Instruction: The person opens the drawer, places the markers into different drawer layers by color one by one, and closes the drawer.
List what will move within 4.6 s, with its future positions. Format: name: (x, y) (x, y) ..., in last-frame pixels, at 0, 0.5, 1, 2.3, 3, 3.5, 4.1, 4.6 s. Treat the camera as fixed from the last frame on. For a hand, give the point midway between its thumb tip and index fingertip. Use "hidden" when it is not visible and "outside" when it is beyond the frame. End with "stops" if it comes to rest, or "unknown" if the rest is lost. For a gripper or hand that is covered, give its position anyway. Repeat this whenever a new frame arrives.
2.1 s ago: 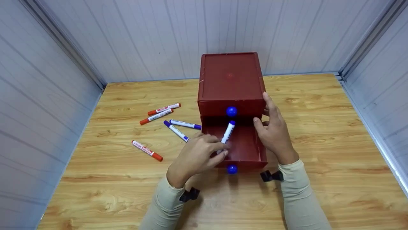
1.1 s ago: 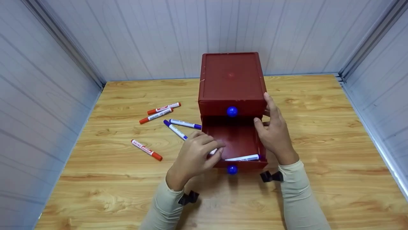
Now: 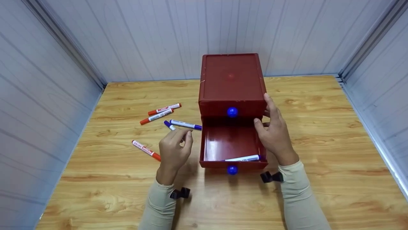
blue-capped white marker: (173, 128) (173, 128) (173, 128) (175, 134) (175, 133) (178, 133) stops
left hand: (189, 131) (185, 129) (185, 134) (183, 142) (179, 140) stops

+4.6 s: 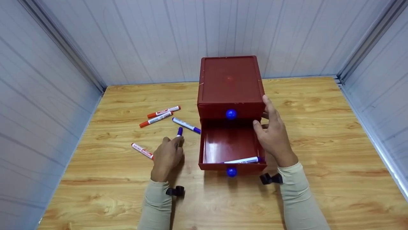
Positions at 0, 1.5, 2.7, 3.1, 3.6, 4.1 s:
blue-capped white marker: (178, 137) (174, 129) (182, 123) (189, 123) (198, 127) (200, 128)
left hand: (180, 141) (179, 134) (184, 129) (191, 131) (200, 134) (202, 135)

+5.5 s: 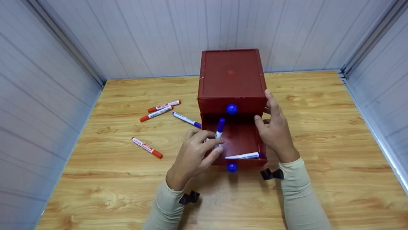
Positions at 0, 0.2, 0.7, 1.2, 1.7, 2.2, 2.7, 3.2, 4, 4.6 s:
left hand: (220, 143) (223, 146) (225, 146) (222, 143) (217, 140) (207, 133) (190, 127) (185, 130) (189, 123) (195, 126)

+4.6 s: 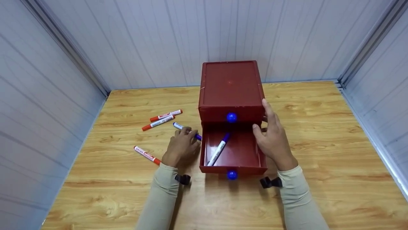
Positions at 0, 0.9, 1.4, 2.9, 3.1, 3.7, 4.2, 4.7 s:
blue-capped white marker: (187, 131) (184, 133) (185, 137) (179, 127) (178, 127) (181, 124) (190, 130) (200, 131)
left hand: (196, 135) (185, 138) (185, 140) (181, 132) (182, 130) (184, 126) (194, 129) (205, 133)

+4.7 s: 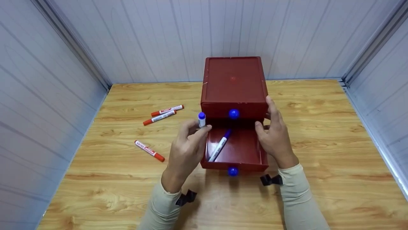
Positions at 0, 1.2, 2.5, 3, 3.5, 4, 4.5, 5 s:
blue-capped white marker: (203, 127) (229, 132) (244, 135) (247, 146) (246, 146) (245, 141) stops
left hand: (207, 128) (233, 140) (246, 143) (245, 147) (241, 156) (239, 165) stops

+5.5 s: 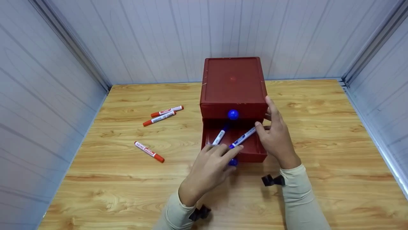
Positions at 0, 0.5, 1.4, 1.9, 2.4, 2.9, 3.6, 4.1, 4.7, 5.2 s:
lower dark red drawer with blue knob: (234, 144) (233, 140) (233, 138) (233, 135) (233, 130) stops
upper dark red drawer with blue knob: (233, 112) (233, 112) (233, 112) (233, 112) (233, 112) (233, 112) (233, 112) (233, 112) (234, 113) (235, 124)
left hand: (237, 156) (235, 151) (234, 149) (234, 146) (233, 136) (232, 131) (231, 130) (228, 123) (235, 118) (234, 134)

